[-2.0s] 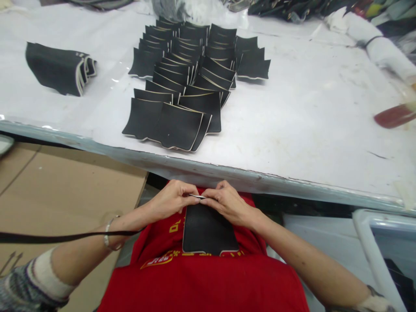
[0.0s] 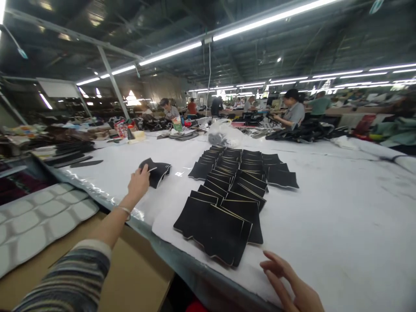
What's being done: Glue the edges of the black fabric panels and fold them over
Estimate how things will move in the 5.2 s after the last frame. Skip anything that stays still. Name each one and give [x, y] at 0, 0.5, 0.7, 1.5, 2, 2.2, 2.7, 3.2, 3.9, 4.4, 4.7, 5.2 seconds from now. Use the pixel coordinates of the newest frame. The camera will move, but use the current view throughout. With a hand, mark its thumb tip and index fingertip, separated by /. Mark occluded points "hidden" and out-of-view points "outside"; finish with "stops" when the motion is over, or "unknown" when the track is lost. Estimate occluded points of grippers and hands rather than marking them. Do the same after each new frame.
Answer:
black fabric panel: [200, 171] [202, 168] [200, 168] outside outside outside outside outside outside outside outside outside
left hand: [149, 175]/[146, 167] [203, 174]/[194, 166] [198, 171]/[191, 167] outside outside outside outside outside outside outside outside outside

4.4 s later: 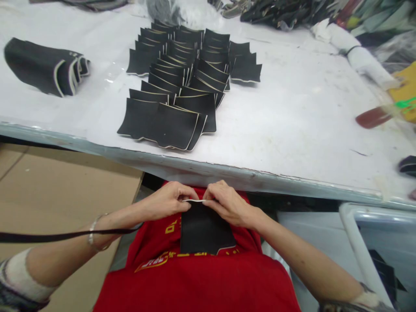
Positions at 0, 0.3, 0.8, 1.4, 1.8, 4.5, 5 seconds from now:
black fabric panel: [205, 227] [207, 228] [207, 227] [207, 225] [206, 225] [37, 66] [37, 66]
black fabric panel: [141, 62] [141, 62] [141, 62] [141, 62] [141, 62] [92, 15] [205, 139]
left hand: [189, 207]/[197, 209] [202, 203]/[203, 208] [204, 203]/[209, 206] [210, 202]/[206, 206] [216, 199]/[209, 206] [99, 32]/[95, 30] [188, 149]/[192, 137]
right hand: [203, 201]/[209, 205] [205, 202]/[212, 205] [213, 204]/[212, 199] [223, 201]/[223, 202] [222, 197]/[224, 202] unknown

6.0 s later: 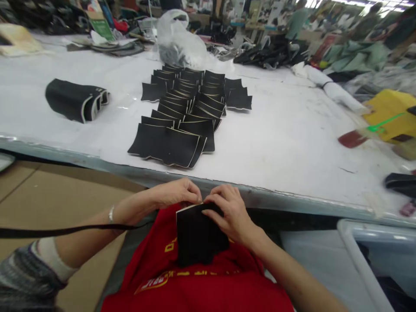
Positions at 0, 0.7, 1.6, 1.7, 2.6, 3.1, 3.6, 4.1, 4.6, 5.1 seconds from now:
black fabric panel: [202, 234] [200, 238] [204, 237] [204, 238] [206, 240] [206, 245] [204, 246] [205, 245] [203, 247] [206, 244]
left hand: [201, 204]/[197, 209] [197, 205]/[193, 210] [191, 213]/[195, 216] [190, 214]/[195, 216] [204, 213]/[202, 221] [204, 219]/[211, 224] [213, 221]/[209, 227] [213, 218]/[203, 227] [212, 219]/[202, 227] [200, 218]/[194, 224]
right hand: [205, 210]/[204, 204] [202, 222]/[208, 221] [208, 214]/[209, 217] [208, 214]/[211, 218] [207, 213]/[210, 217] [210, 221]/[213, 216] [210, 222]/[214, 223] [219, 221]/[222, 226] [215, 219]/[216, 225] [208, 221]/[205, 217]

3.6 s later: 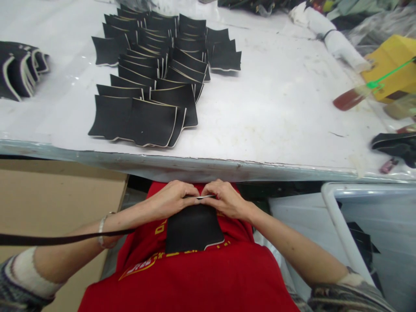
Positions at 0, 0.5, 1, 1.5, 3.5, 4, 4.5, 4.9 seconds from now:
black fabric panel: [194, 224] [194, 224] [192, 225] [195, 223] outside outside stops
black fabric panel: [109, 49] [109, 49] [109, 49] [109, 49] [109, 49] [108, 46] outside [199, 170]
left hand: [201, 200]/[198, 206] [201, 197]/[192, 206] [200, 198]/[191, 207] [187, 198]/[181, 205] outside [123, 65]/[111, 52] [80, 27]/[94, 1] [177, 185]/[195, 173]
right hand: [199, 201]/[203, 201] [208, 199]/[211, 203] [203, 198]/[205, 203] [196, 200]/[193, 197] unknown

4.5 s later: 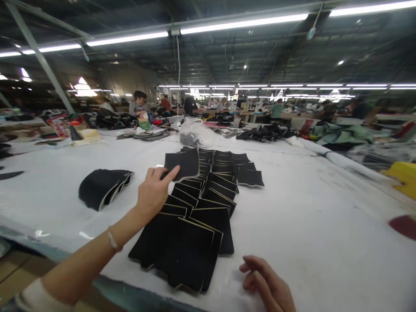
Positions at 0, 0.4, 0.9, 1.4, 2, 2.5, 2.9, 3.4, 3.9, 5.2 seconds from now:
black fabric panel: [181, 165] outside outside outside outside outside outside outside outside outside
left hand: [166, 181]/[178, 169] outside outside outside outside outside outside outside outside outside

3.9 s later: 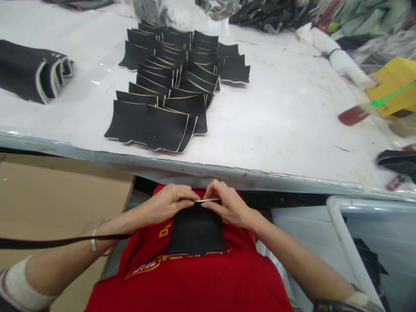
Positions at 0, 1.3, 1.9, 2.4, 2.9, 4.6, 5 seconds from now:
black fabric panel: [197, 228] [197, 227] [198, 226] [193, 219] outside [10, 68] [10, 68]
black fabric panel: [135, 56] [135, 56] [135, 56] [135, 56] [135, 56] [120, 23] [197, 205]
left hand: [196, 202]/[200, 207] [203, 202]/[197, 208] [191, 200]/[190, 204] [187, 194]/[192, 193] outside [120, 49]/[122, 39] [191, 185]/[195, 184]
right hand: [202, 204]/[206, 199] [207, 202]/[209, 205] [202, 202]/[198, 198] [193, 191]/[195, 202] [206, 158]/[203, 139] [220, 141]/[220, 132] [208, 185]/[209, 174]

